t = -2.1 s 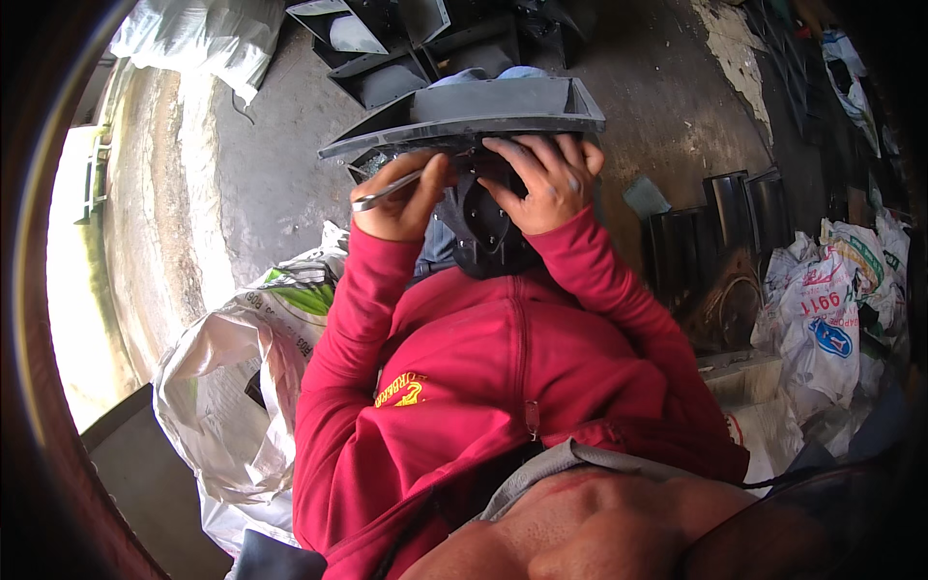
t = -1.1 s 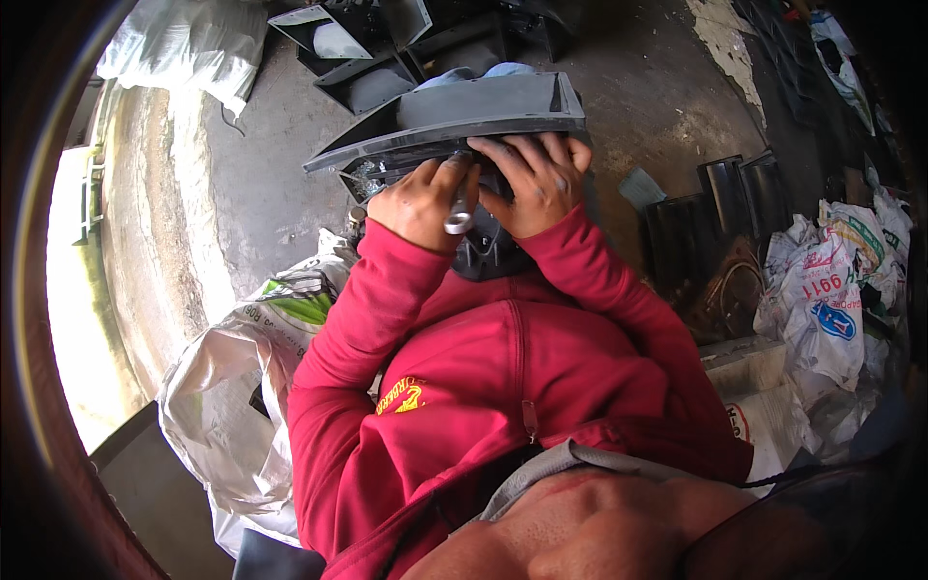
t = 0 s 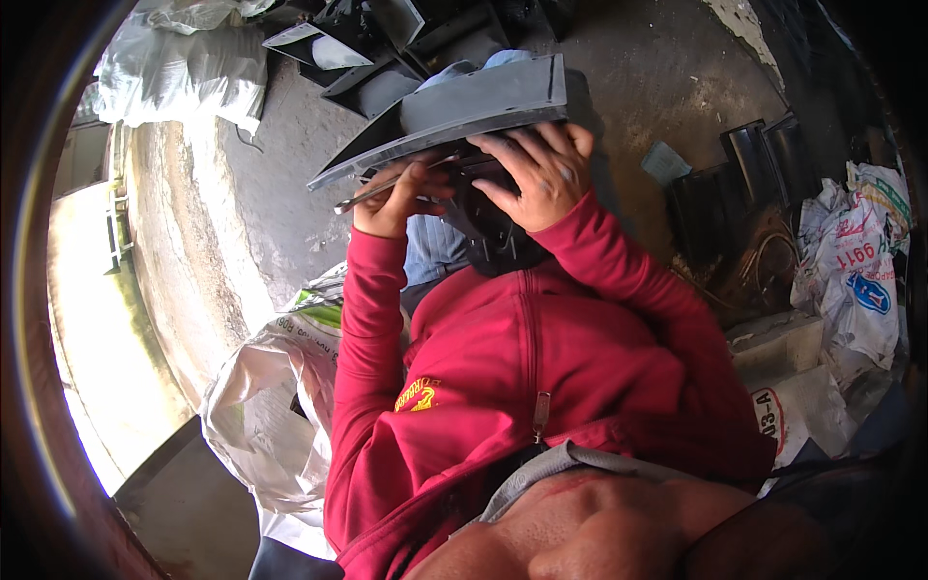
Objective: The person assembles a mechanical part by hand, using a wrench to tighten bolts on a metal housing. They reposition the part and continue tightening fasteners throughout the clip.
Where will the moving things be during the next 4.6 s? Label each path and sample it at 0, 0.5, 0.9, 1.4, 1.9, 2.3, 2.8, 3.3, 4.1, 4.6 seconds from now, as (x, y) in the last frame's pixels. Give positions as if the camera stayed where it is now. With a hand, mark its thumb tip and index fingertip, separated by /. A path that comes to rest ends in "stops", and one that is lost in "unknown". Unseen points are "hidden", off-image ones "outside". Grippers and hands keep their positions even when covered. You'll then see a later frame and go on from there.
silver combination wrench: (389, 184) (450, 209) (370, 199) (459, 199) (379, 210) (393, 185) (414, 212) (351, 206) (357, 202) (385, 220)
left hand: (419, 165)/(435, 160) (468, 180)/(464, 165) (414, 178)/(422, 166) (459, 171)/(462, 157) (425, 175)/(428, 167) (435, 161)/(440, 153) (450, 176)/(444, 161) (390, 177)/(397, 170) (400, 174)/(409, 165) (422, 187)/(426, 165)

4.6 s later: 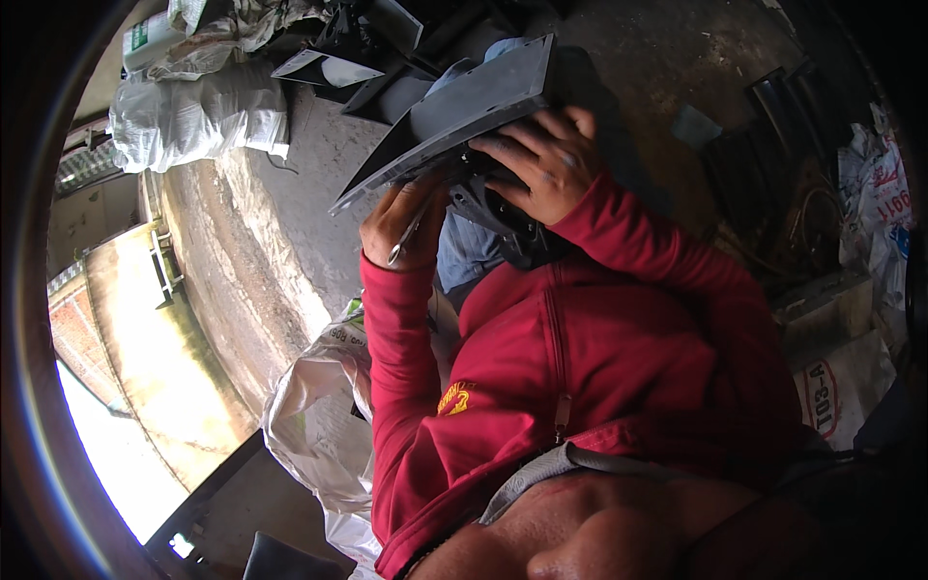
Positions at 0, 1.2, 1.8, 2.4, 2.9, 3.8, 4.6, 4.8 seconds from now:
black housing with round flange: (463, 145) (461, 145) (462, 145) (470, 148) (482, 142) (480, 158) stops
silver combination wrench: (410, 231) (487, 191) (441, 219) (392, 223) (483, 172) (412, 210) (412, 212) (421, 215)
left hand: (442, 193)/(440, 172) (476, 173)/(469, 156) (459, 180)/(452, 157) (425, 190)/(433, 170) (477, 169)/(473, 154) (443, 182)/(452, 165) (432, 182)/(453, 170) (449, 184)/(452, 172)

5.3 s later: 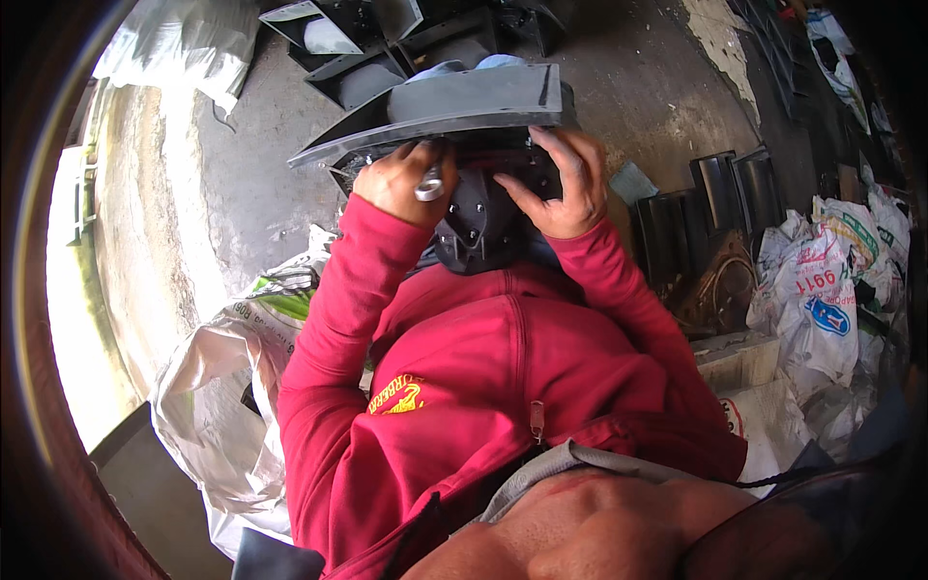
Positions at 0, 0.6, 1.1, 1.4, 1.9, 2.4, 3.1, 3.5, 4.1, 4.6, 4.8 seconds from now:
black housing with round flange: (464, 146) (465, 153) (455, 147) (464, 142) (462, 157) (464, 152) (470, 157) (471, 161) (459, 168) (589, 114) (557, 123)
silver combination wrench: (432, 175) (374, 185) (440, 202) (483, 193) (378, 195) (445, 212) (380, 217) (380, 213) (299, 221) (320, 206) (339, 165)
left hand: (449, 161)/(441, 152) (410, 160)/(429, 154) (444, 173)/(439, 168) (458, 173)/(457, 162) (422, 172)/(433, 172) (441, 183)/(440, 167) (422, 184)/(428, 193) (424, 183)/(431, 195) (286, 203)/(322, 189) (319, 192)/(333, 184) (352, 165)/(367, 161)
right hand: (506, 172)/(542, 125) (513, 165)/(550, 84) (513, 165)/(552, 80) (521, 167)/(560, 90) (524, 170)/(561, 97) (516, 169)/(548, 94) (528, 170)/(561, 107) (531, 170)/(568, 108) (460, 101)/(454, 65) (637, 22)/(655, 23) (598, 71)/(617, 71)

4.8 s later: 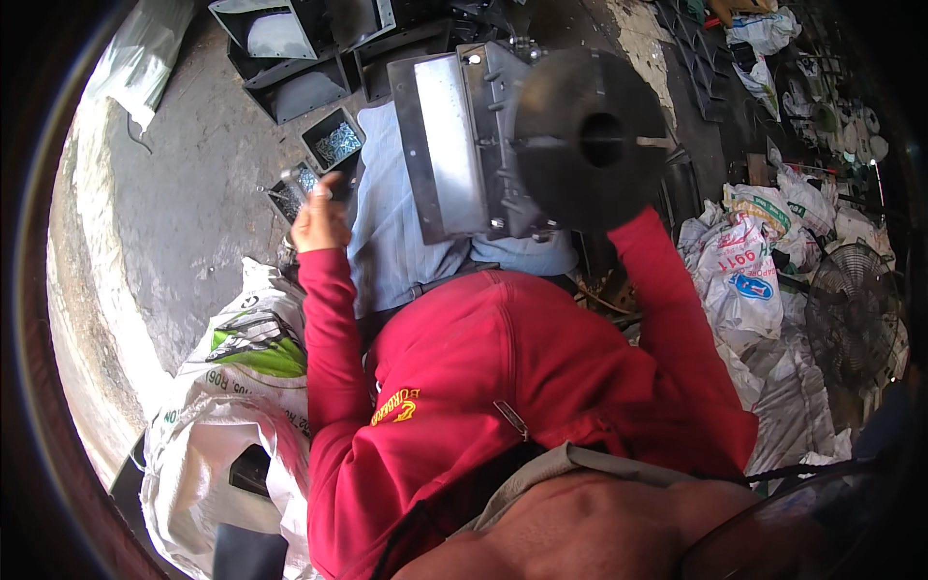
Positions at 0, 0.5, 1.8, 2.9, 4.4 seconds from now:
black housing with round flange: (529, 145) (507, 134) (505, 150) (513, 151) (489, 140)
silver combination wrench: (300, 191) (345, 125) (321, 145) (299, 153) (463, 256)
small silver bolt: hidden hidden hidden (328, 148) (499, 161)
left hand: (317, 191)/(331, 185) (378, 127)/(382, 129) (325, 152)/(317, 156) (318, 156)/(320, 150) (454, 285)/(443, 270)
right hand: (579, 101)/(586, 98) (535, 185)/(516, 185) (575, 144)/(587, 93) (619, 180)/(630, 150) (498, 165)/(509, 155)

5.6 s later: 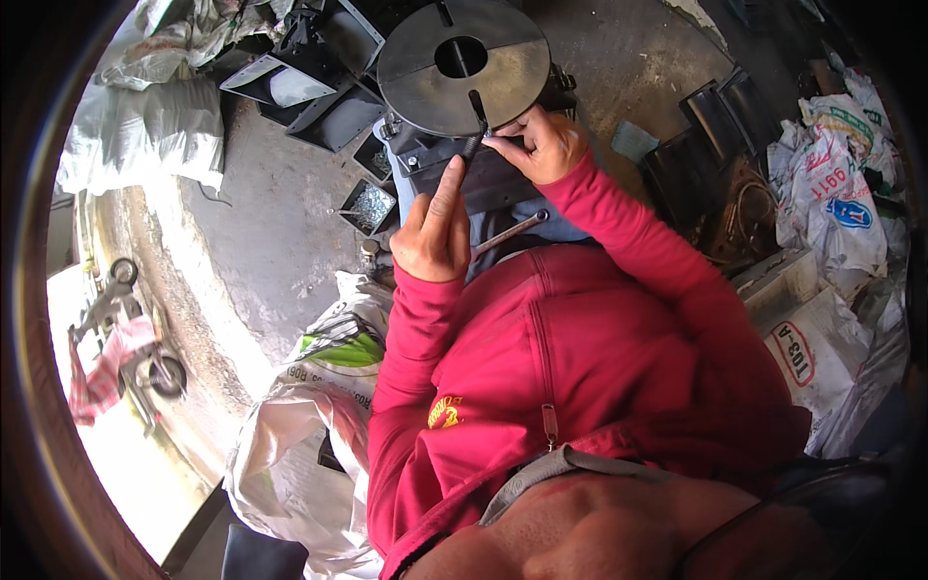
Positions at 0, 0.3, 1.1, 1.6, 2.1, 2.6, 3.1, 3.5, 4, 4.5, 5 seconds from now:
dark rod-shaped hand tool: (470, 149) (478, 150) (450, 171) (462, 157) (473, 152) (475, 181) (471, 152) (462, 136) (475, 153) (443, 145) (451, 180)
left hand: (454, 199)/(455, 159) (459, 199)/(463, 159) (443, 206)/(428, 169) (443, 196)/(451, 148) (450, 189)/(457, 153) (443, 202)/(469, 162) (441, 187)/(461, 149) (435, 186)/(458, 145) (443, 194)/(473, 155) (429, 189)/(443, 144) (435, 189)/(453, 150)
right hand: (488, 142)/(510, 128) (488, 145)/(506, 130) (520, 110)/(549, 37) (528, 138)/(522, 47) (530, 137)/(521, 57) (531, 138)/(530, 61) (529, 137)/(527, 61) (524, 131)/(516, 59) (525, 132)/(517, 61) (527, 131)/(521, 60) (528, 137)/(526, 66)

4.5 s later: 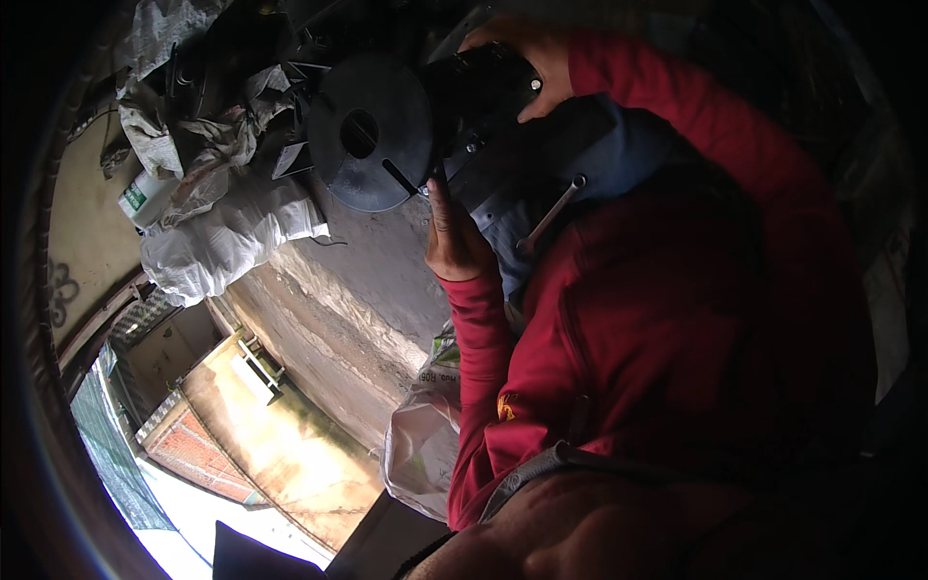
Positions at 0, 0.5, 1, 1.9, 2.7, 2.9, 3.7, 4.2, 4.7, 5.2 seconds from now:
dark rod-shaped hand tool: (439, 173) (466, 196) (458, 156) (449, 158) (458, 176) (446, 181) (462, 155) (447, 173) (445, 171) (456, 160)
left hand: (455, 210)/(431, 179) (462, 206)/(447, 175) (462, 199)/(447, 167) (459, 201)/(437, 171) (460, 218)/(434, 189) (457, 210)/(426, 185) (467, 199)/(447, 165) (467, 197)/(443, 163) (462, 198)/(437, 167) (469, 202)/(442, 172)
right hand: (517, 106)/(455, 54) (521, 111)/(464, 55) (518, 105)/(459, 53) (518, 103)/(460, 48) (507, 140)/(478, 17) (489, 146)/(451, 35) (483, 135)/(449, 33) (481, 134)/(452, 31) (486, 135)/(451, 31) (490, 137)/(456, 36)

